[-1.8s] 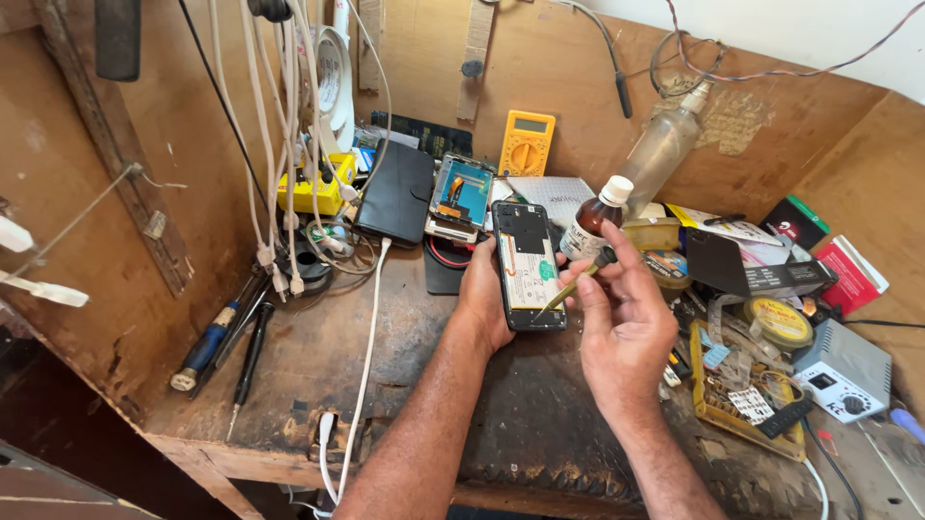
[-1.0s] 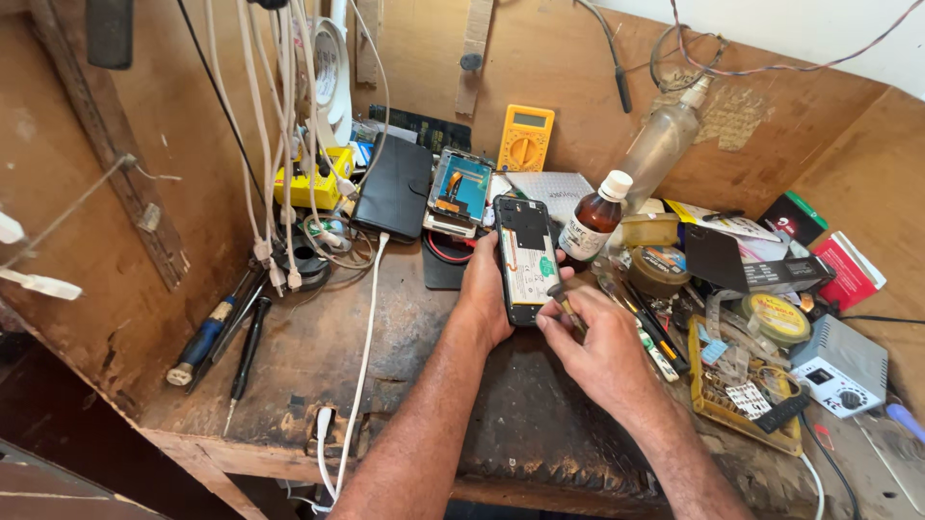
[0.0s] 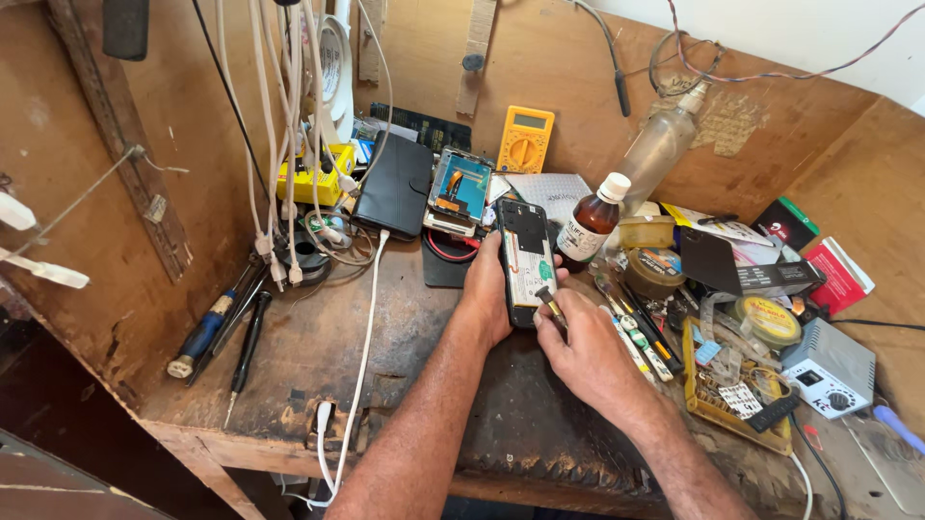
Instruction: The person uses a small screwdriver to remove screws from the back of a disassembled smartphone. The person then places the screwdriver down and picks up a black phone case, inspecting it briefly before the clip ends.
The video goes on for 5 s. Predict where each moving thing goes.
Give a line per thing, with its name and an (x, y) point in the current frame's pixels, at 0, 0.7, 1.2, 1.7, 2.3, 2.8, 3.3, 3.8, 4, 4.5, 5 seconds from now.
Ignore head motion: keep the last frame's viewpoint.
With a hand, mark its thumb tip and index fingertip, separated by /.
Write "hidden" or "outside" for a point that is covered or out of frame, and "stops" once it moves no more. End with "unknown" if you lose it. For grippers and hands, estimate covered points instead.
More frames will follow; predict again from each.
small gold screwdriver with black cap: (555, 309) (605, 304) (631, 288) (618, 276) (596, 289) (584, 284) (587, 290) (581, 285) (586, 287) (584, 273) (579, 279)
right hand: (543, 321)/(548, 316) (585, 314)/(594, 317) (615, 299)/(605, 282) (606, 274)/(625, 247) (586, 288)/(633, 246) (568, 286)/(607, 245) (581, 288)/(619, 247) (564, 287)/(603, 248) (574, 290)/(612, 246) (587, 271)/(616, 224) (583, 265)/(603, 230)

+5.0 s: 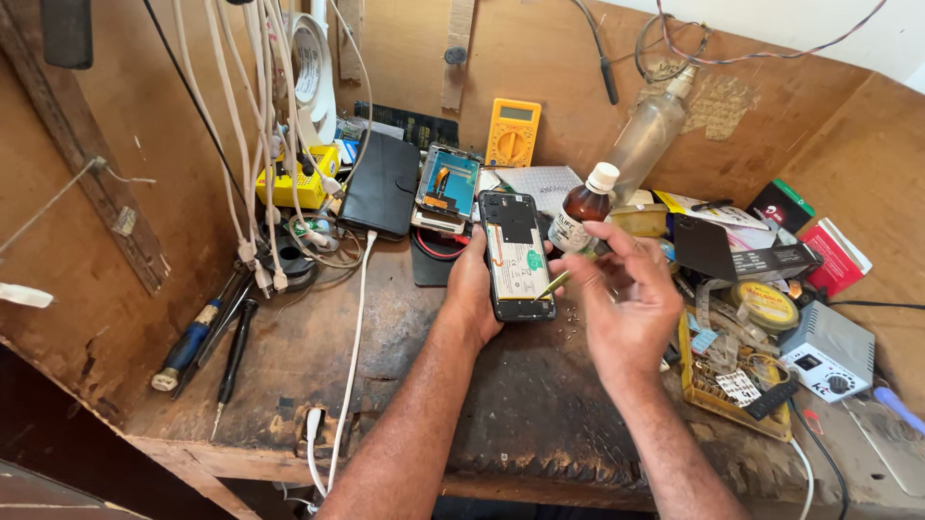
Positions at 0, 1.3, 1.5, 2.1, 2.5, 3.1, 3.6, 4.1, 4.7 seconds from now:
small gold screwdriver with black cap: (567, 273) (564, 264) (561, 268) (566, 268) (593, 251) (555, 296) (573, 295) (608, 294) (603, 273)
right hand: (570, 259)/(589, 222) (566, 258)/(580, 212) (571, 251)/(579, 216) (571, 261)/(595, 210) (586, 264)/(609, 222) (533, 304)/(546, 293) (552, 291)/(561, 286) (593, 298)/(601, 305) (594, 269)/(626, 240)

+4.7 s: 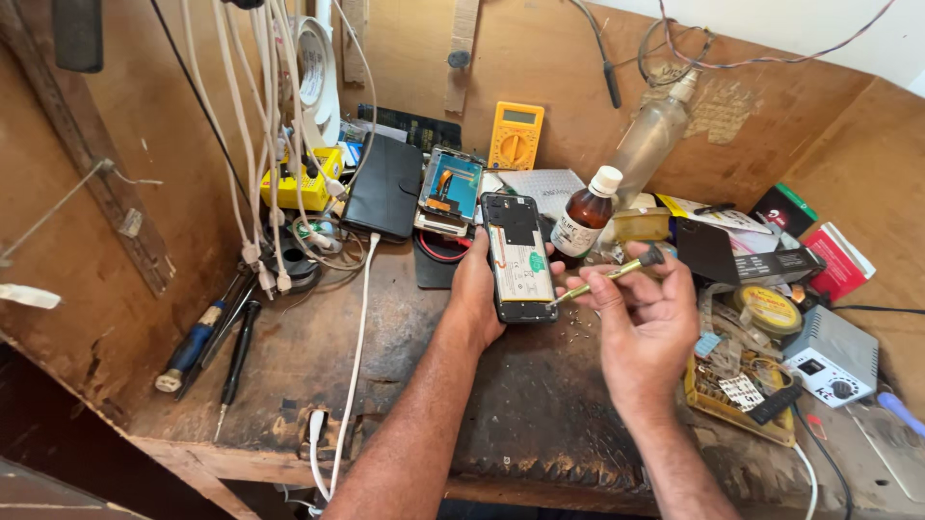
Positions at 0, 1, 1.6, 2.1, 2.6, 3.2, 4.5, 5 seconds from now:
small gold screwdriver with black cap: (607, 277) (558, 277) (560, 280) (557, 276) stops
right hand: (598, 273)/(630, 244) (536, 282)/(575, 233) (547, 280)/(579, 235) (540, 280)/(575, 235) (558, 267)/(583, 224) (555, 265)/(578, 224) (577, 264)/(590, 221) (550, 254)/(575, 214)

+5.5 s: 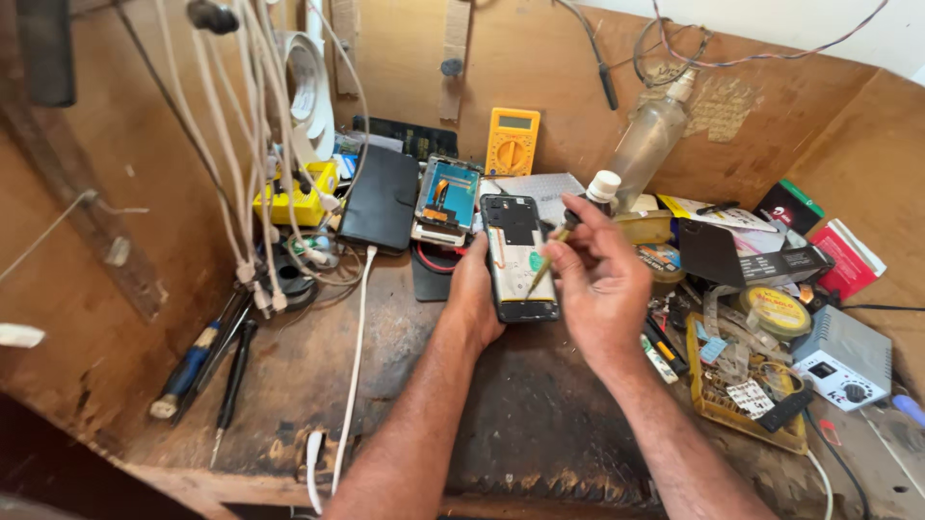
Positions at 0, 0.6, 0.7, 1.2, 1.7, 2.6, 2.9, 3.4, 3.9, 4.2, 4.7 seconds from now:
small gold screwdriver with black cap: (549, 259) (555, 254) (554, 256) (565, 255) (601, 270) (614, 280) (636, 276) (604, 273) (596, 277) (580, 274) (579, 274)
right hand: (551, 246)/(567, 203) (552, 255)/(571, 210) (539, 260)/(570, 210) (565, 252)/(604, 197) (606, 263)/(646, 215) (601, 276)/(601, 278) (624, 267)/(624, 267) (592, 275)/(654, 226) (581, 278)/(630, 232) (562, 278)/(602, 229) (570, 271)/(603, 225)

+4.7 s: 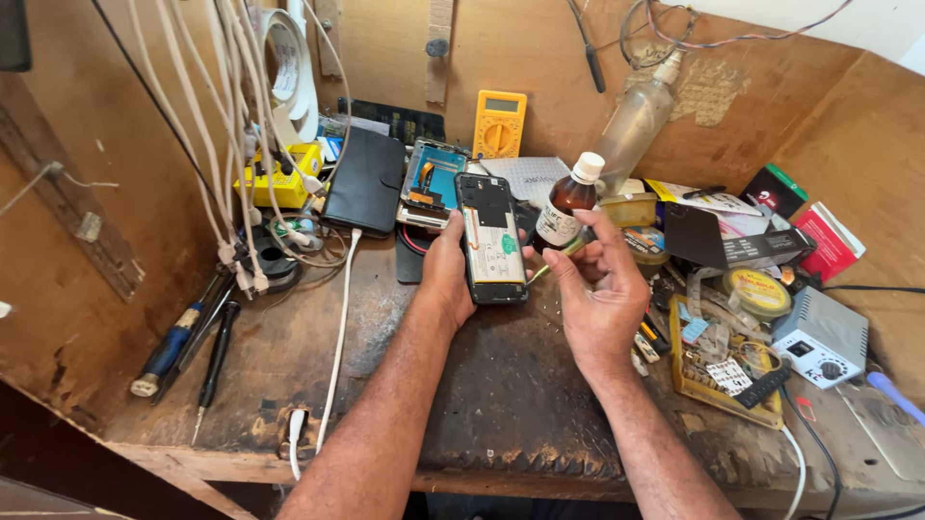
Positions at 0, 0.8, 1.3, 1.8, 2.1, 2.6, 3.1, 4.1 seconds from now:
right hand: (550, 254)/(583, 209) (553, 260)/(583, 206) (548, 262)/(577, 212) (544, 263)/(573, 220) (547, 265)/(574, 217) (563, 257)/(596, 206) (555, 258)/(593, 207) (572, 255)/(610, 205)

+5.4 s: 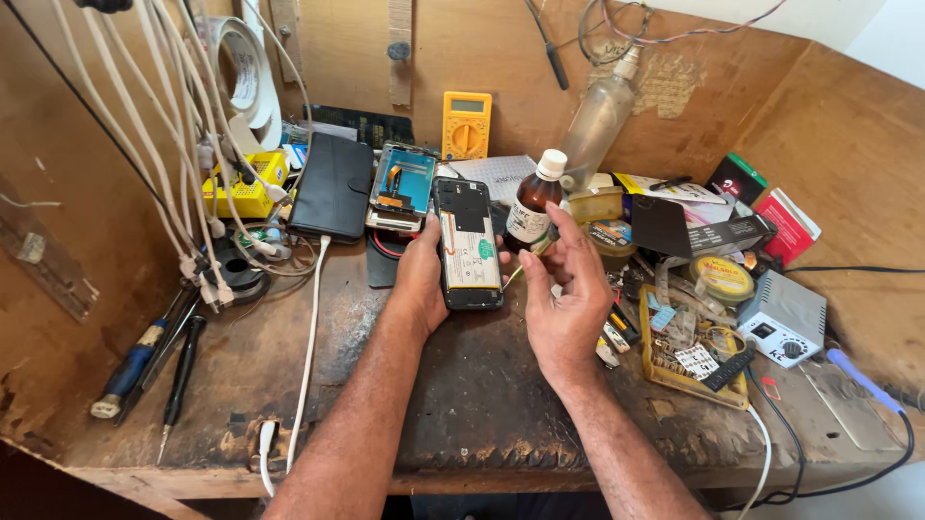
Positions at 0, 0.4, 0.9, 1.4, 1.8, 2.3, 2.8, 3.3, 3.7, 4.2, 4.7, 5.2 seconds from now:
small gold screwdriver with black cap: (530, 257) (557, 254) (552, 258) (572, 259) (573, 259) (569, 262) (565, 257) (500, 260) (494, 261) (480, 265) (480, 258) (478, 254)
right hand: (527, 257)/(556, 207) (562, 254)/(597, 207) (535, 269)/(548, 233) (558, 254)/(559, 254) (561, 252)/(563, 253) (561, 250)/(557, 254) (548, 256)/(551, 247) (492, 260)/(531, 213) (483, 264)/(522, 216) (461, 272)/(495, 217) (468, 270)/(500, 210) (469, 249)/(492, 200)

